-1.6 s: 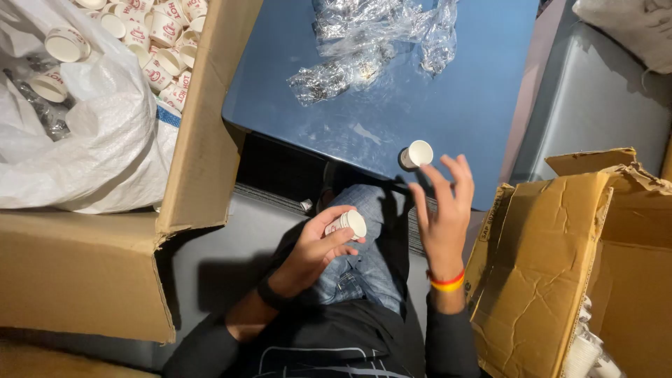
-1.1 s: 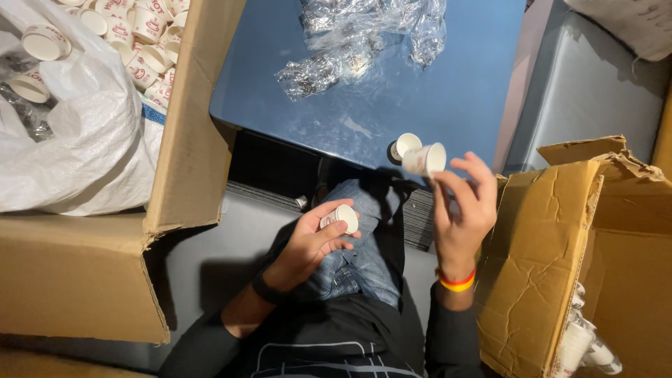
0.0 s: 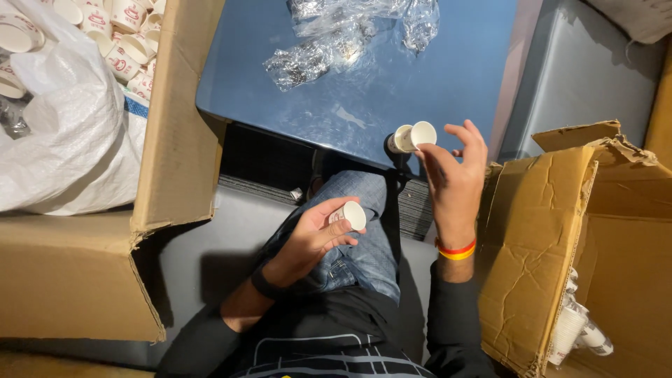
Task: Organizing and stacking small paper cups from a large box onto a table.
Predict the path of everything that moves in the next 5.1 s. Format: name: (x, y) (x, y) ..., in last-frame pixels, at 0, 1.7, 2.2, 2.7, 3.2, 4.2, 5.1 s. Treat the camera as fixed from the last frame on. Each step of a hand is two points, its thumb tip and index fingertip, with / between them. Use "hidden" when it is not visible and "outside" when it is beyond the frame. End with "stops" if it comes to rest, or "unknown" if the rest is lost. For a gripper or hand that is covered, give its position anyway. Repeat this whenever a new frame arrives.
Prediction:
white paper cup: (419, 136) (410, 118) (410, 118) (410, 118) (410, 118) (410, 118) hidden
small stack of paper cups: hidden hidden hidden hidden (326, 269) (363, 221) (351, 212)
right hand: (423, 152)/(428, 144) (461, 193)/(503, 171) (452, 188)/(490, 164) (434, 206)/(467, 181) (299, 283)/(306, 252) (367, 237)/(366, 225) (404, 146)/(428, 116)

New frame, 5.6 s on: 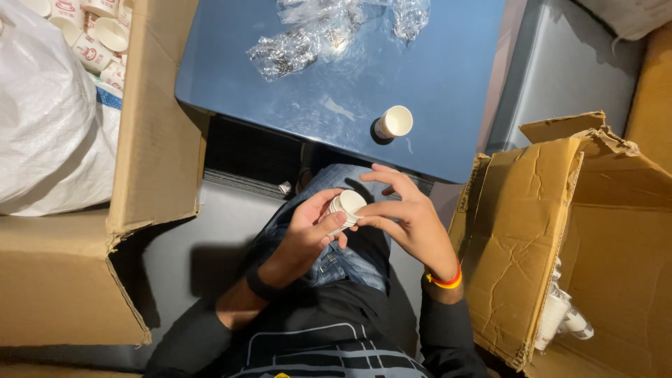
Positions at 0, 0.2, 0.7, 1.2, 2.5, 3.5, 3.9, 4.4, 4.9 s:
small stack of paper cups: (345, 208) (332, 208) (340, 206) (339, 211) (338, 211) hidden hidden hidden hidden
white paper cup: hidden (410, 137) (396, 119) hidden hidden hidden hidden hidden hidden
left hand: (344, 215)/(351, 195) (329, 206)/(342, 193) (337, 210)/(347, 192) (329, 205)/(348, 189) (330, 207)/(344, 187) (313, 251)/(320, 237) (165, 211)/(167, 191) unknown
right hand: (362, 222)/(359, 213) (417, 153)/(424, 145) (351, 226)/(350, 201) (428, 132)/(435, 126) (354, 209)/(364, 178) (384, 140)/(436, 98) (388, 151)/(447, 109) (424, 192)/(463, 166) (418, 209)/(452, 187)

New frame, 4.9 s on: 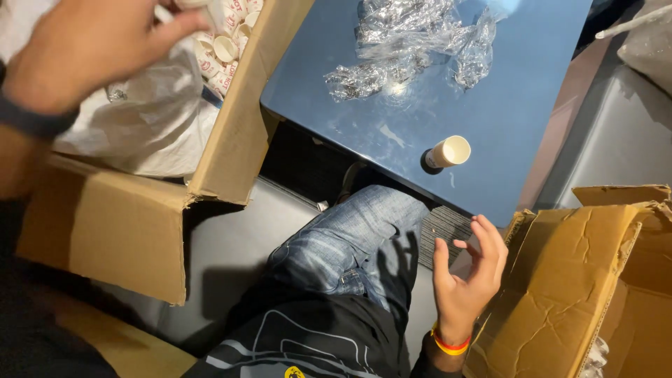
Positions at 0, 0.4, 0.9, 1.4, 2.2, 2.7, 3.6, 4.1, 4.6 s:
small stack of paper cups: (191, 5) (316, 267) (393, 251) (392, 213) (473, 144) hidden hidden hidden hidden
white paper cup with red print: hidden hidden hidden (383, 20) (383, 20) (383, 20) (463, 140) (452, 144) (452, 144)
left hand: (201, 31)/(189, 21) (319, 292)/(326, 253) (384, 274)/(397, 238) (387, 228)/(399, 198) (464, 160)/(484, 127) (348, 43)/(346, 1) (462, 158)/(478, 131) (461, 128)/(492, 82) (247, 57)/(236, 70)
right hand: (440, 237)/(475, 220) (331, 288)/(326, 268) (411, 269)/(411, 256) (463, 161)/(470, 150) (438, 166)/(460, 150) (440, 162)/(464, 143) (429, 164)/(453, 148) stops

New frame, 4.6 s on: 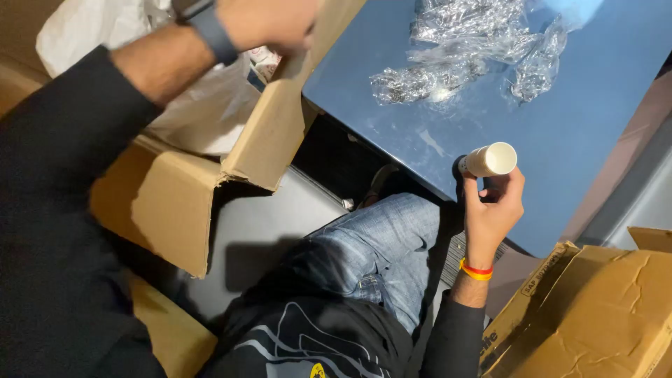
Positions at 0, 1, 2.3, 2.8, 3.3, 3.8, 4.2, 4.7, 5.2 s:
small stack of paper cups: hidden hidden (258, 184) (418, 255) (431, 260) (425, 251) (402, 248) (394, 237) (392, 236)
left hand: (298, 44)/(286, 56) (257, 74)/(255, 59) (236, 209)/(246, 176) (409, 265)/(419, 250) (418, 267)/(437, 254) (406, 263)/(412, 262) (401, 241)/(418, 238) (397, 245)/(406, 226) (395, 242)/(407, 224)
right hand: (469, 171)/(501, 160) (466, 169)/(499, 159) (467, 203)/(533, 193) (401, 273)/(414, 239) (417, 267)/(438, 253) (413, 257)/(415, 247) (410, 258)/(406, 240) (411, 256)/(414, 247) (504, 176)/(518, 168)

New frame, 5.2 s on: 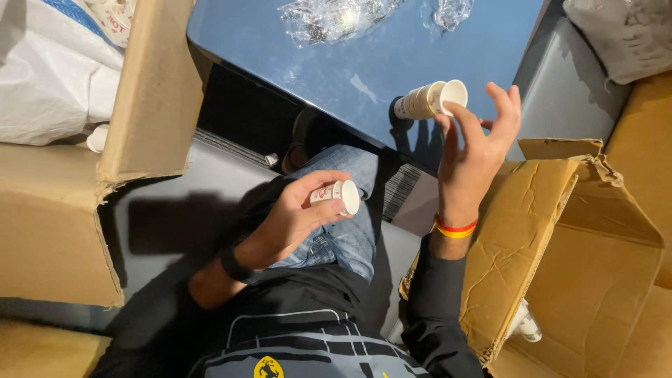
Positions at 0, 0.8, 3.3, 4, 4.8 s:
white paper cup: (449, 98) (434, 94) hidden hidden hidden
small stack of paper cups: hidden hidden hidden (342, 201) (364, 189)
right hand: (440, 115)/(454, 105) (462, 110)/(469, 103) (423, 191)/(434, 183) (361, 220)/(361, 209) (429, 188)/(432, 176)

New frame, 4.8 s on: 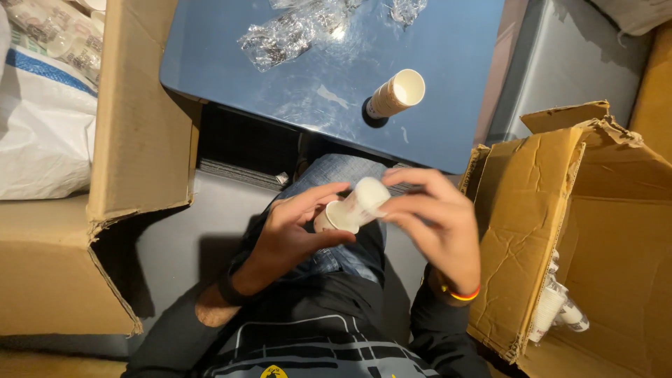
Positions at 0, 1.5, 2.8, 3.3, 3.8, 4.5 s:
bunch of paper cups: hidden hidden hidden hidden outside (280, 232)
left hand: (349, 243)/(347, 186) (340, 235)/(337, 178) (95, 2)/outside outside outside (285, 235)/(296, 221)
right hand: (394, 211)/(392, 199) (359, 210)/(379, 165) (416, 165)/(445, 142) (411, 172)/(434, 150) (413, 194)/(432, 175) (335, 216)/(336, 182)

